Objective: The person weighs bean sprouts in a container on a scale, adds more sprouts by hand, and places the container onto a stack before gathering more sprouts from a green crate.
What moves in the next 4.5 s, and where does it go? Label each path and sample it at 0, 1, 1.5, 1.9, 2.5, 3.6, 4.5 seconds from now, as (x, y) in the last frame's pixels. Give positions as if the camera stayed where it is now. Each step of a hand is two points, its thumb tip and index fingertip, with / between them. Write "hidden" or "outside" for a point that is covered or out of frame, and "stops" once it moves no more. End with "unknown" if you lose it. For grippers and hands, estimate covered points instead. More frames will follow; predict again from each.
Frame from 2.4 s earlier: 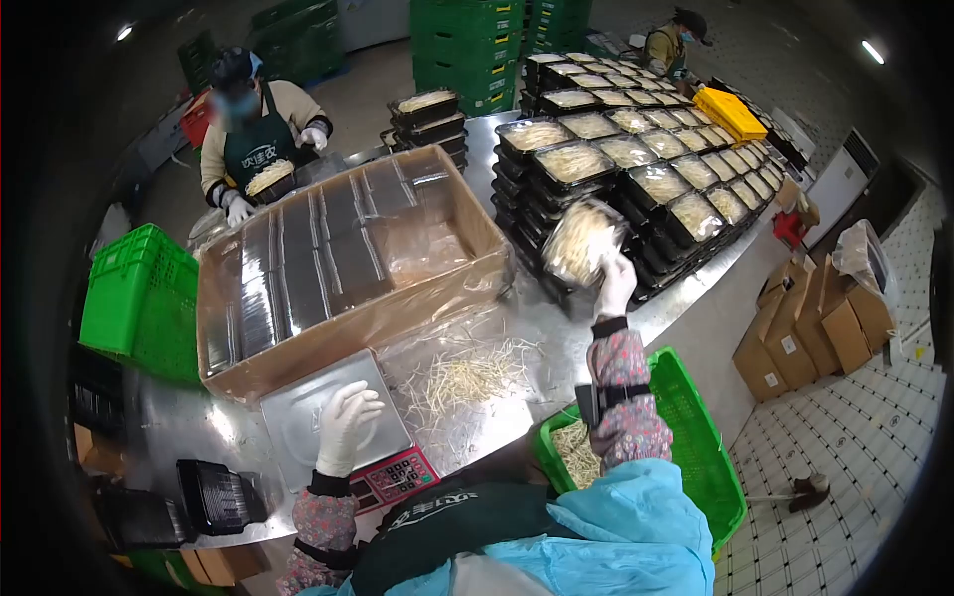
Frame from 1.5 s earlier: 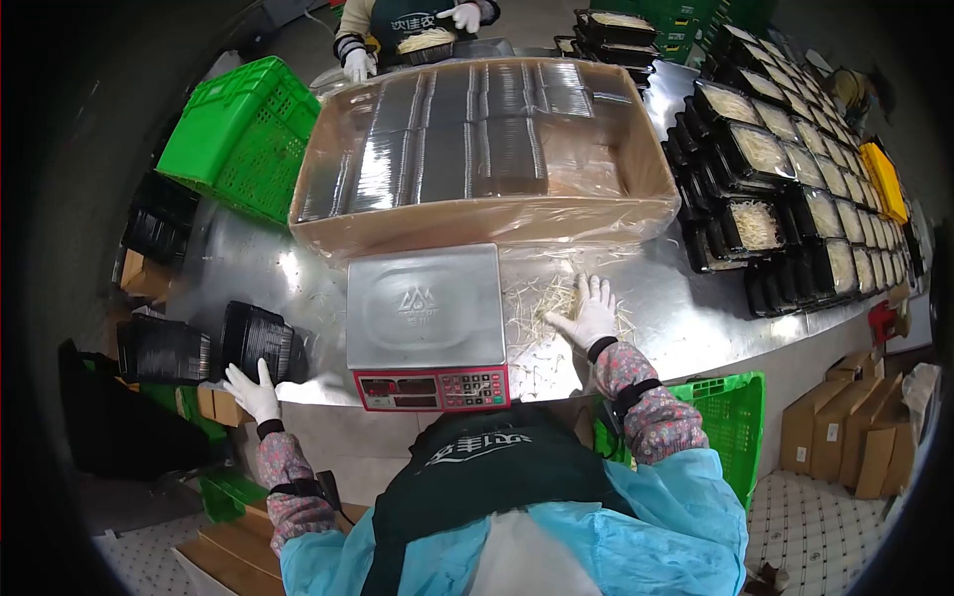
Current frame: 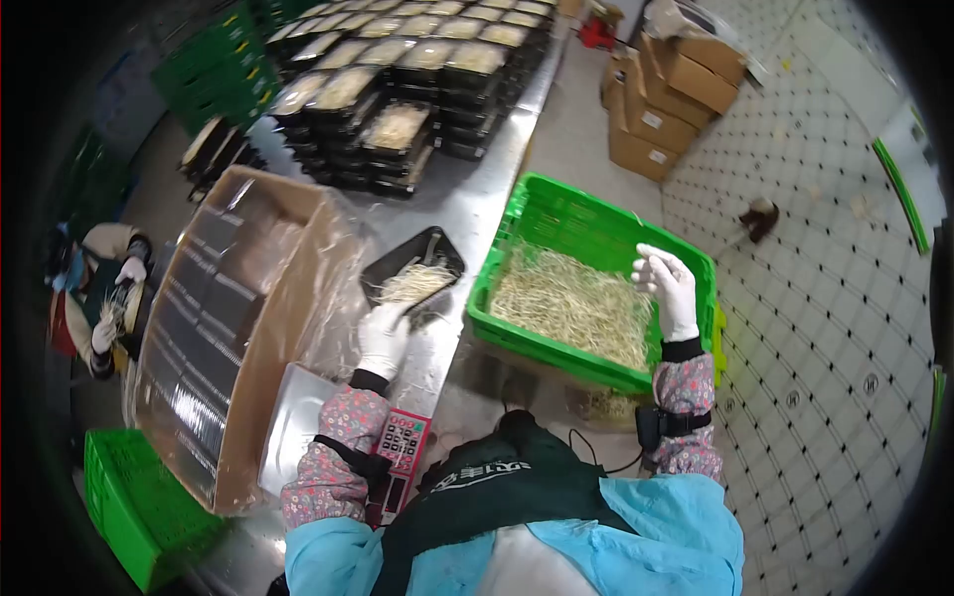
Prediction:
left hand: (403, 319)/(409, 305) (574, 292)/(566, 271) (560, 301)/(550, 292) (540, 277)/(535, 300) (556, 306)/(525, 277) (570, 281)/(563, 285) (565, 270)/(558, 286)
right hand: (652, 258)/(641, 249) (610, 351)/(631, 328) (619, 363)/(620, 341) (610, 301)/(604, 293) (620, 359)/(620, 340) (575, 281)/(575, 278) (574, 270)/(570, 264)

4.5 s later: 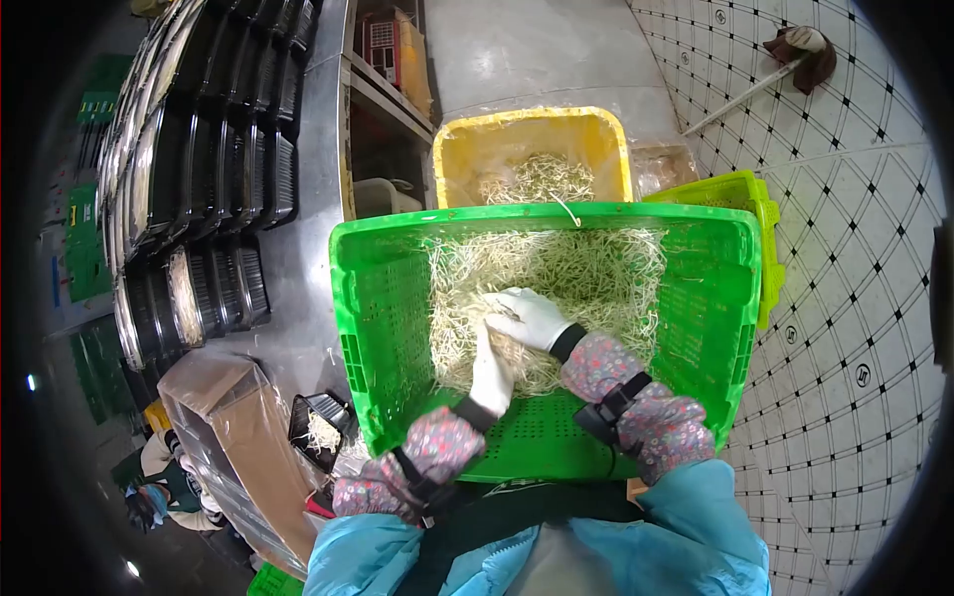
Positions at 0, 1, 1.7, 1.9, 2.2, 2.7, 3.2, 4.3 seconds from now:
black plastic tray: (320, 429) (320, 429) (320, 429) (320, 429) (320, 429) (320, 429) (320, 429) (345, 529)
handful of bean sprouts: hidden hidden hidden hidden hidden (536, 284) (520, 299) (341, 576)
left hand: (481, 323)/(492, 320) (515, 388)/(504, 326) (507, 351)/(533, 312) (502, 349)/(483, 311) (493, 326)/(499, 327) (375, 400)/(377, 368) (303, 465)/(303, 461) (344, 581)/(332, 572)
right hand: (493, 320)/(492, 291) (550, 369)/(533, 324) (555, 305)/(554, 271) (548, 298)/(549, 252) (515, 352)/(524, 284) (528, 329)/(533, 268) (532, 327)/(531, 284) (340, 575)/(330, 577)

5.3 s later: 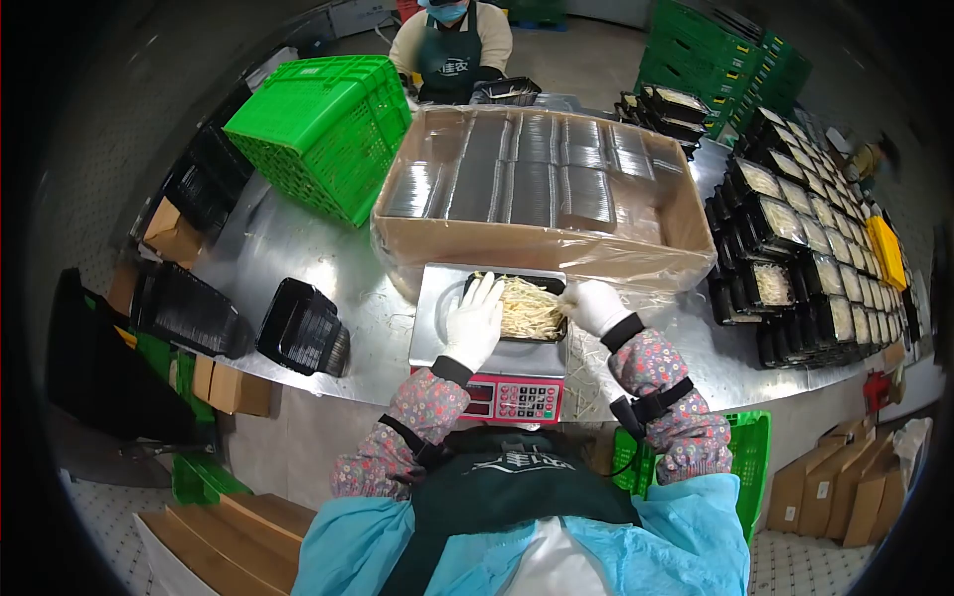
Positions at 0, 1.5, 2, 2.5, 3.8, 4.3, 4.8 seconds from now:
handful of bean sprouts: (525, 308) (495, 307) (512, 308) (518, 311) (523, 302) (537, 303) (526, 305)
left hand: (498, 307)/(499, 283) (464, 303)/(456, 279) (498, 313)/(490, 277) (504, 339)/(493, 274) (530, 320)/(527, 287) (539, 319)/(527, 265) (448, 321)/(438, 301)
right hand: (565, 309)/(567, 302) (509, 313)/(512, 271) (523, 321)/(514, 279) (572, 291)/(582, 253) (525, 308)/(539, 272) (583, 226)/(589, 204) (606, 213)/(604, 206)

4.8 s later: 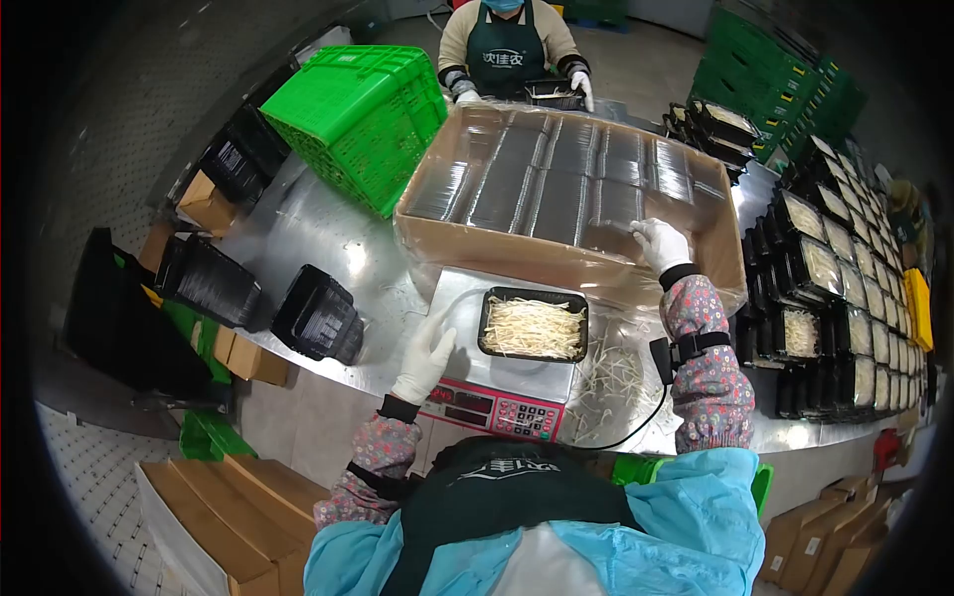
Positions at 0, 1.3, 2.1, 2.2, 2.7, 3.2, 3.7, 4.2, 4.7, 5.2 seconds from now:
black plastic tray: (534, 325) (537, 326) (534, 327) (535, 327) (616, 392) (812, 326) stops
black plastic tray: (307, 310) (307, 310) (307, 310) (307, 310) (307, 310) (307, 310) (307, 310) (309, 312) (300, 261) (559, 300)
clear plastic lid: (614, 235) (538, 324) (534, 326) (536, 326) (619, 392) (813, 325) stops
handful of bean sprouts: (534, 326) (536, 329) (533, 329) (534, 330) (614, 393) (811, 326) stops
small bunch of loose bean sprouts: hidden hidden hidden hidden hidden (614, 370) (614, 370) (590, 367) (609, 375) (674, 367)
left hand: (452, 333)/(445, 311) (497, 304)/(495, 290) (489, 328)/(491, 325) (489, 346)/(493, 342) (564, 365)/(564, 356) (567, 330)/(576, 326) (339, 327)/(324, 316) (305, 344)/(302, 333) (299, 300)/(291, 295) (505, 336)/(520, 329)
right hand: (634, 237)/(634, 228) (582, 307)/(582, 290) (579, 327)/(592, 336) (572, 353)/(586, 355) (649, 387)/(652, 364) (812, 335)/(812, 346) (690, 356)/(703, 353) (584, 388)/(586, 373) (579, 387)/(622, 350) (675, 372)/(680, 366)

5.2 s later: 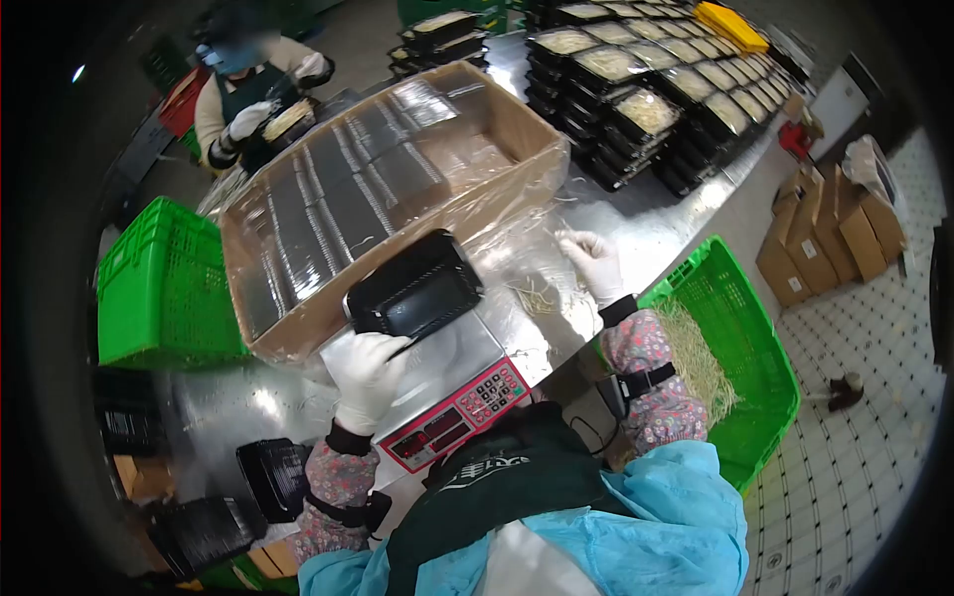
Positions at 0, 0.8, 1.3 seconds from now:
black plastic tray: (413, 291) (588, 259) (628, 267)
small bunch of loose bean sprouts: (558, 246) (591, 266) (629, 268)
left hand: (399, 360)/(403, 344) (583, 293)/(588, 272) (685, 345)/(693, 320)
right hand: (560, 250)/(560, 242) (777, 366)/(777, 359) (698, 381)/(712, 370)

